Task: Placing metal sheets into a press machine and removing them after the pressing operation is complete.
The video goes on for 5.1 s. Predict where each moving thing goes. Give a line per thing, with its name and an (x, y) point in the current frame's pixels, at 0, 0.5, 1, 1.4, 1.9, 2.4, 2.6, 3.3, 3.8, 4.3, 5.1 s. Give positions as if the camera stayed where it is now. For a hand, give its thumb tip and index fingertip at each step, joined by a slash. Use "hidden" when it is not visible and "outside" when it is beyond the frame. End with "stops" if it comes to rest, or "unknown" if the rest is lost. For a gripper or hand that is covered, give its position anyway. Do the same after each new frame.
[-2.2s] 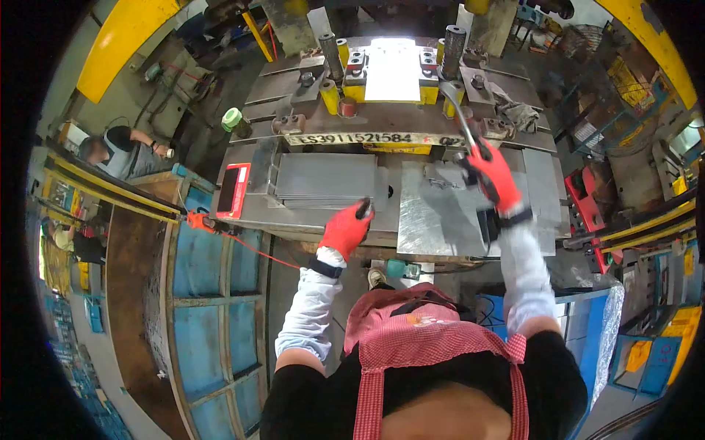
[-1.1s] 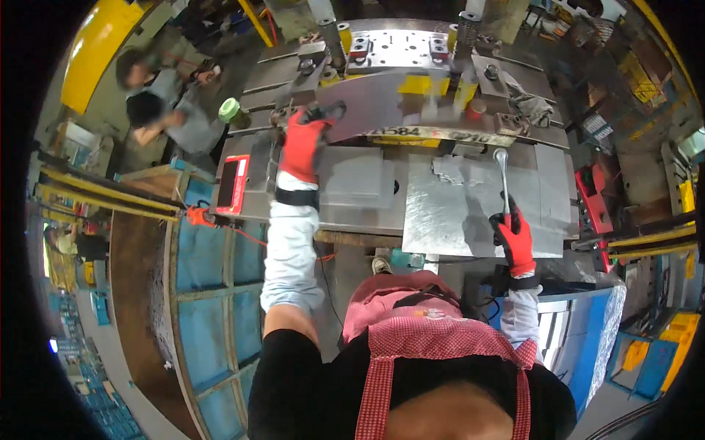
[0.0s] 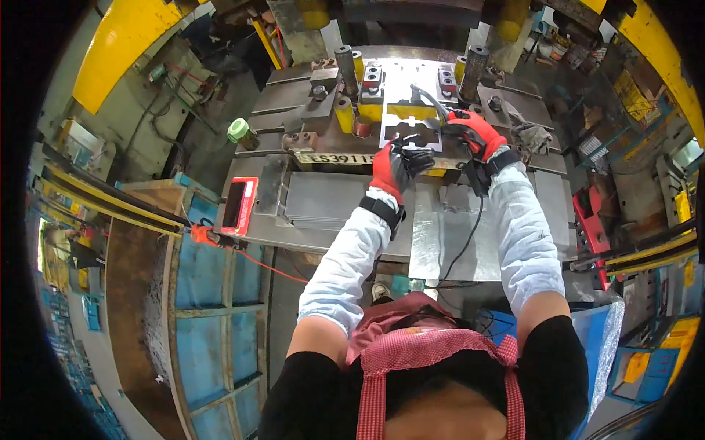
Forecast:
metal pickup tool: (432, 102) (525, 234) (529, 244) (529, 244) (529, 244) (544, 246) (517, 175) (491, 192) (486, 209) (414, 189) (414, 228)
rectangular metal sheet: (411, 108) (412, 109) (415, 110) (414, 109) (413, 109) (412, 109) (412, 110) (369, 163) (171, 303) hidden hidden
rectangular metal sheet: (327, 196) (327, 196) (327, 196) (327, 196) (327, 196) (327, 196) (327, 196) (327, 196) (327, 196) (327, 196) (332, 217)
small stamped metal plate: hidden hidden hidden hidden hidden hidden hidden (467, 168) hidden hidden (464, 200)
left hand: (395, 135)/(418, 136) (391, 133)/(413, 134) (391, 131)/(411, 133) (392, 131)/(413, 134) (391, 131)/(409, 131) (389, 131)/(408, 135) (393, 134)/(416, 137) (344, 214)/(347, 207) (194, 339)/(194, 327) (321, 263)/(332, 257) (342, 251)/(340, 231)
right hand: (449, 123)/(444, 118) (515, 256)/(523, 243) (518, 263)/(520, 259) (519, 263)/(521, 260) (518, 262)/(519, 261) (522, 262)/(524, 255) (507, 215)/(519, 191) (499, 236)/(498, 213) (491, 232)/(489, 233) (432, 222)/(428, 208) (450, 263)/(434, 235)

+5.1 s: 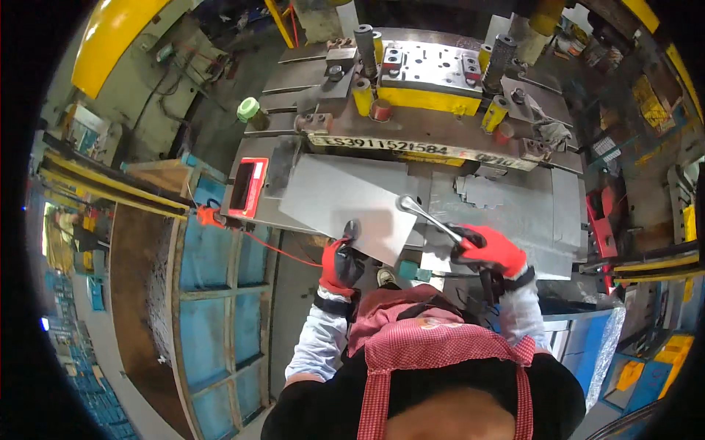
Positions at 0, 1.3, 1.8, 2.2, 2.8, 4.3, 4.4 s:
metal pickup tool: (431, 220) (522, 205) (532, 238) (532, 238) (532, 239) (497, 217) (496, 216)
rectangular metal sheet: (348, 207) (435, 98) (435, 95) (436, 96) hidden (434, 90) (434, 87)
left hand: (355, 239)/(352, 218) (412, 120)/(428, 123) (410, 119)/(419, 115) (408, 118)/(422, 118) (410, 119)/(421, 117) (413, 115)/(431, 119) (415, 111)/(432, 114)
right hand: (465, 259)/(450, 228) (520, 237)/(518, 233) (520, 263)/(521, 255) (522, 260)/(522, 257) (520, 262)/(522, 255) (499, 249)/(500, 239) (499, 249)/(499, 239)

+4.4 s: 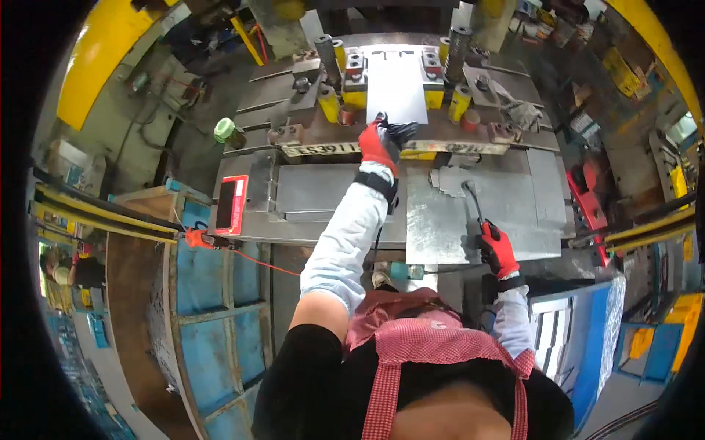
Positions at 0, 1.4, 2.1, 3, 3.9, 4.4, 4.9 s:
metal pickup tool: (475, 202) (508, 215) (508, 215) (426, 73) (493, 192) (417, 211) (417, 84)
rectangular metal sheet: (395, 86) (396, 74) (396, 74) (396, 74) (366, 113) (393, 213) (396, 92)
left hand: (380, 112)/(398, 112) (366, 246)/(360, 229) (366, 245)/(360, 227) (392, 172)/(391, 168) (340, 130)/(341, 125) (357, 151)/(365, 145) (373, 127)/(401, 133)
right hand: (482, 234)/(481, 226) (501, 242)/(503, 241) (503, 240)/(503, 239) (445, 112)/(441, 105) (493, 231)/(495, 215) (460, 254)/(448, 217) (442, 105)/(433, 104)

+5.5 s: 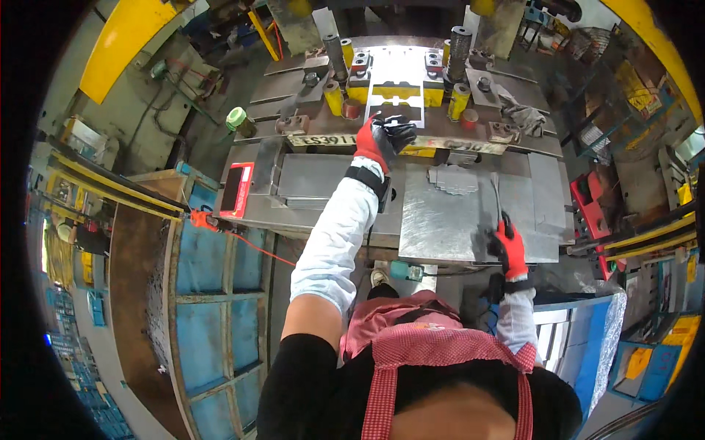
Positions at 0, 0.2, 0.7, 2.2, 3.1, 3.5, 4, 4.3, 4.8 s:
metal pickup tool: (497, 198) (504, 220) (502, 219) (478, 137) (458, 179) (450, 195) (386, 166) (376, 155) (384, 168)
rectangular metal sheet: (397, 89) (398, 87) (399, 88) (399, 88) (315, 222) (142, 305) hidden hidden hidden
left hand: (376, 114)/(401, 116) (376, 112)/(400, 116) (375, 112)/(398, 114) (377, 114)/(401, 121) (297, 286)/(295, 277) (179, 292)/(183, 281) (350, 236)/(361, 235) (321, 189)/(344, 179) (326, 203)/(342, 195)
right hand: (496, 229)/(498, 220) (500, 248)/(502, 242) (496, 249)/(504, 231) (483, 183)/(485, 165) (484, 224)/(481, 225) (469, 221)/(468, 214) (411, 190)/(408, 180) (411, 193)/(404, 165) (402, 205)/(399, 190)

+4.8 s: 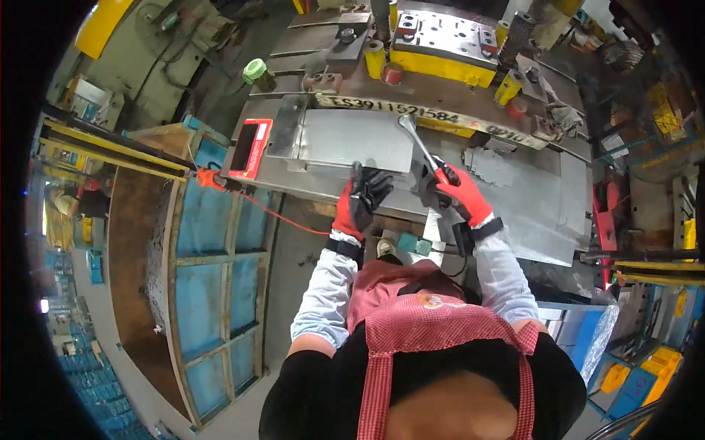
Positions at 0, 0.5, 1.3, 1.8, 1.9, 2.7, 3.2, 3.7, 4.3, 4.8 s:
metal pickup tool: (421, 143) (453, 206) (483, 119) (523, 181) (520, 186) (492, 174) (415, 161) (379, 150) (391, 206) (440, 208)
rectangular metal sheet: (356, 141) (363, 144) (448, 64) (446, 62) (445, 61) (348, 304) (312, 275) (316, 271) (296, 273) (329, 222)
left hand: (352, 173)/(371, 165) (359, 186)/(365, 173) (431, 91)/(452, 97) (426, 84)/(443, 89) (427, 86)/(441, 89) (296, 385)/(282, 380) (273, 360)/(262, 344) (285, 344)/(273, 334) (276, 342)/(269, 330) (288, 303)/(287, 283)
right hand: (436, 186)/(432, 169) (480, 254)/(470, 215) (497, 169)/(493, 160) (521, 218)/(520, 206) (519, 226)/(518, 213) (504, 212)/(501, 211) (460, 225)/(447, 177) (415, 207)/(404, 166) (426, 232)/(418, 239) (463, 242)/(458, 238)

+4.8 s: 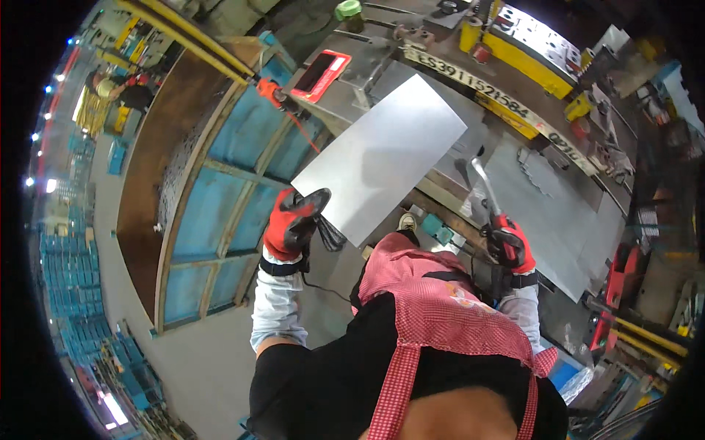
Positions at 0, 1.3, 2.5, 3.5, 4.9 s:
metal pickup tool: (486, 187) (544, 197) (559, 214) stops
rectangular metal sheet: (380, 157) (532, 57) stops
left hand: (311, 218)/(321, 195) (513, 76)/(521, 89) (511, 72)/(521, 79) (508, 68)/(521, 82) (509, 68)/(524, 84)
right hand: (496, 227)/(493, 222) (531, 235)/(536, 219) (551, 232)/(547, 229) stops

